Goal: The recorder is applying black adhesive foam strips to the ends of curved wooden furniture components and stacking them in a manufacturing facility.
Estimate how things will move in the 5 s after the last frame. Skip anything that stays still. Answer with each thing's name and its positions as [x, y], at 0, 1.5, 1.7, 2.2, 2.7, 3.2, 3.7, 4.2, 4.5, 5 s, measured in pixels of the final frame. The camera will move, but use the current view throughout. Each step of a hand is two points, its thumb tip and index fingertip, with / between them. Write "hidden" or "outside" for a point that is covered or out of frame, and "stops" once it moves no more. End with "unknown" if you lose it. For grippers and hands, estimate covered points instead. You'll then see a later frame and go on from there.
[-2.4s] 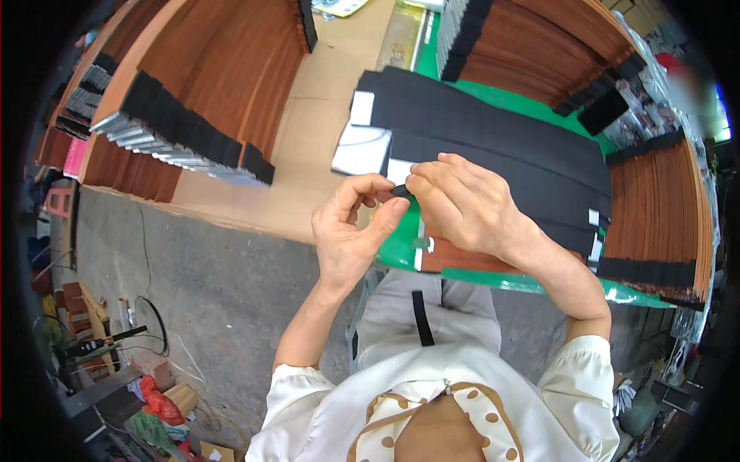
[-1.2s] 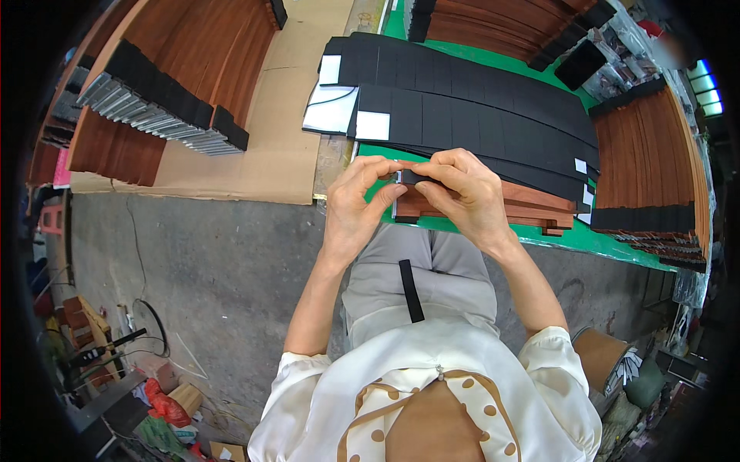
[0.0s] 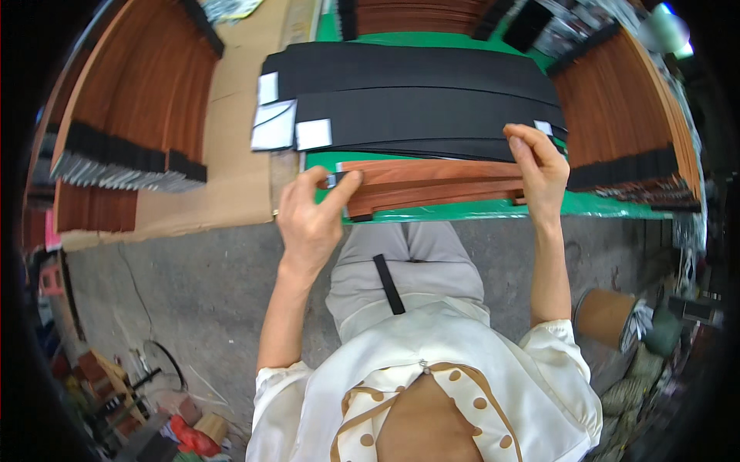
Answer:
curved wooden furniture piece: hidden [73, 122] [82, 118] hidden [390, 102] [437, 133] [460, 168] [439, 175] [439, 184] [439, 184]
left hand: [338, 198]/[358, 176] [66, 185]/[51, 181] [73, 177]/[61, 179] [92, 301]/[81, 258] [363, 201]/[357, 171] [467, 200]/[425, 139] [350, 178]/[335, 152] [374, 202]/[350, 160] [311, 165]/[307, 144] [328, 159]/[331, 143]
right hand: [512, 141]/[507, 130] [537, 157]/[532, 151] [523, 166]/[517, 164] [426, 177]/[412, 166] [485, 176]/[463, 156] [474, 166]/[449, 170] [501, 169]/[503, 158] [500, 177]/[499, 159] [474, 132]/[466, 109] [330, 126]/[326, 118]

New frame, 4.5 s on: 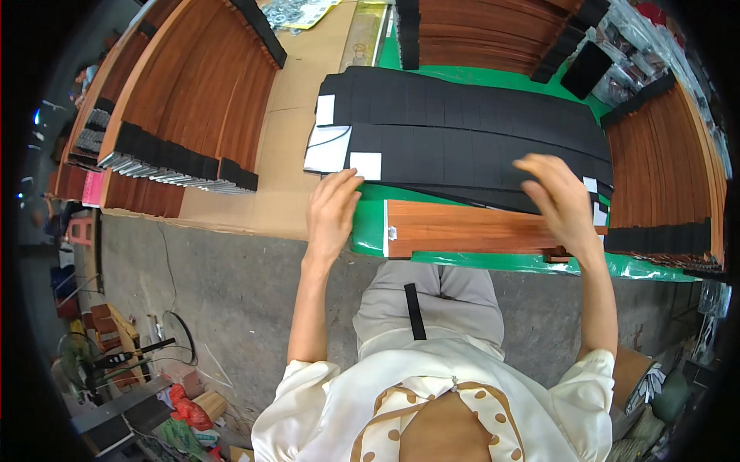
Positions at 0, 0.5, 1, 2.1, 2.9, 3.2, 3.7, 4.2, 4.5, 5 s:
black foam strip: hidden [367, 145] [381, 127] [601, 226] [585, 227] [586, 226] [589, 225] [596, 229] [590, 233] hidden
left hand: [359, 196]/[358, 176] [377, 190]/[382, 175] [358, 183]/[357, 166] [567, 241]/[574, 218] [574, 233]/[577, 222] [577, 233]/[579, 220] [579, 231]/[579, 221] [582, 238]/[591, 230] [578, 244]/[589, 232] [342, 141]/[341, 123]
right hand: [520, 191]/[516, 167] [383, 156]/[380, 148] [396, 141]/[395, 136] [601, 238]/[607, 223] [590, 235]/[592, 221] [591, 233]/[591, 222] [600, 226]/[596, 216] [591, 222]/[592, 223] [599, 218]/[596, 208] [477, 112]/[470, 105]

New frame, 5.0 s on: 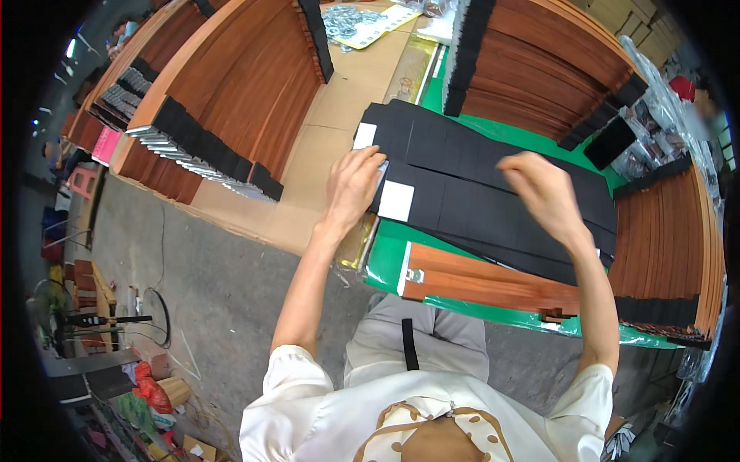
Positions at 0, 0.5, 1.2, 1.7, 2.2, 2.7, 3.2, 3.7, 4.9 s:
curved wooden furniture piece: [491, 284] [491, 284] [491, 284] [491, 284] [526, 290] [524, 290] [522, 291] [493, 282] [491, 301]
small black foam strip: hidden [377, 115] [376, 162] [430, 296] [442, 271] [435, 272] [432, 271] [429, 270] hidden
left hand: [378, 172]/[380, 155] [393, 169]/[393, 151] [370, 175]/[364, 161] [422, 303]/[414, 290] [426, 282]/[426, 254] unknown
right hand: [512, 176]/[507, 168] [384, 131]/[382, 125] [399, 171]/[393, 163] [441, 305]/[440, 288] [450, 283]/[447, 266] [445, 282]/[440, 262] [442, 283]/[439, 265] [511, 280]/[513, 264] [618, 305]/[621, 295]

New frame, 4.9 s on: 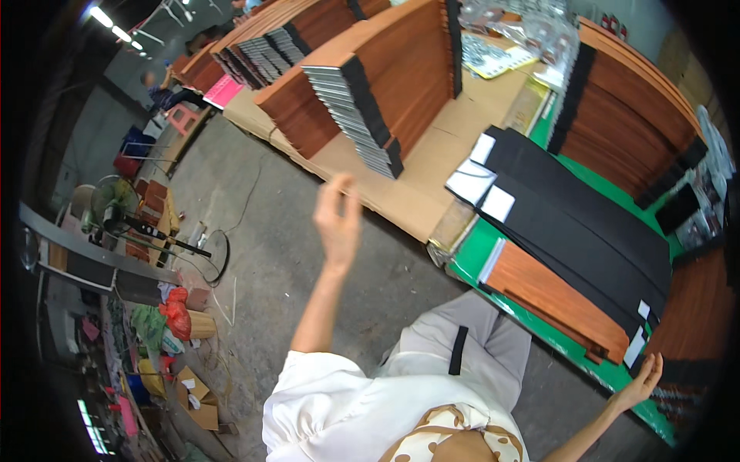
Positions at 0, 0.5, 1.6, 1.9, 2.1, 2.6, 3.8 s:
curved wooden furniture piece: [295, 75] [319, 53] [571, 192] [573, 293] [559, 298] stops
left hand: [357, 194]/[352, 176] [289, 84]/[277, 72] [502, 289]/[508, 257] [496, 255]/[497, 225] [495, 262]/[497, 241] [478, 226]/[483, 206] [510, 225]/[513, 217]
right hand: [652, 361]/[657, 352] [633, 303]/[630, 300] [587, 298]/[598, 260] [606, 326]/[611, 308] [597, 323]/[601, 308] [609, 271]/[612, 254] [525, 196]/[528, 193]

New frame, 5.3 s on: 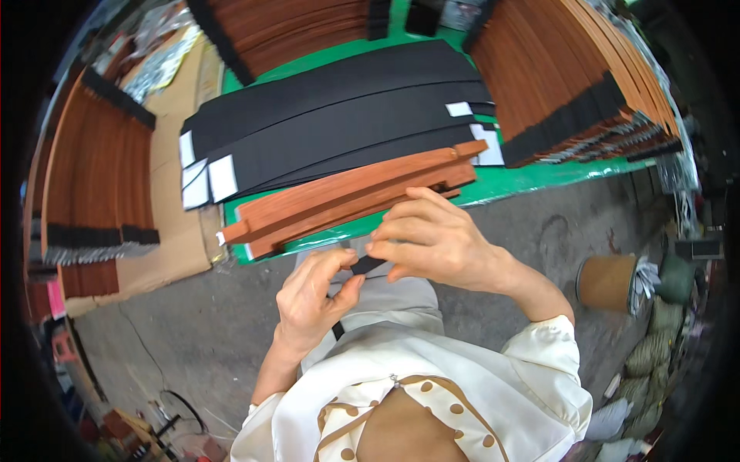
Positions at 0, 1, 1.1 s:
curved wooden furniture piece: [353, 191] [338, 205] [338, 204]
black foam strip: [367, 263] [464, 152] [463, 151]
left hand: [356, 274]/[347, 253] [453, 164]/[447, 151] [453, 164]/[446, 151]
right hand: [393, 272]/[380, 250] [475, 158]/[470, 143] [474, 158]/[470, 144]

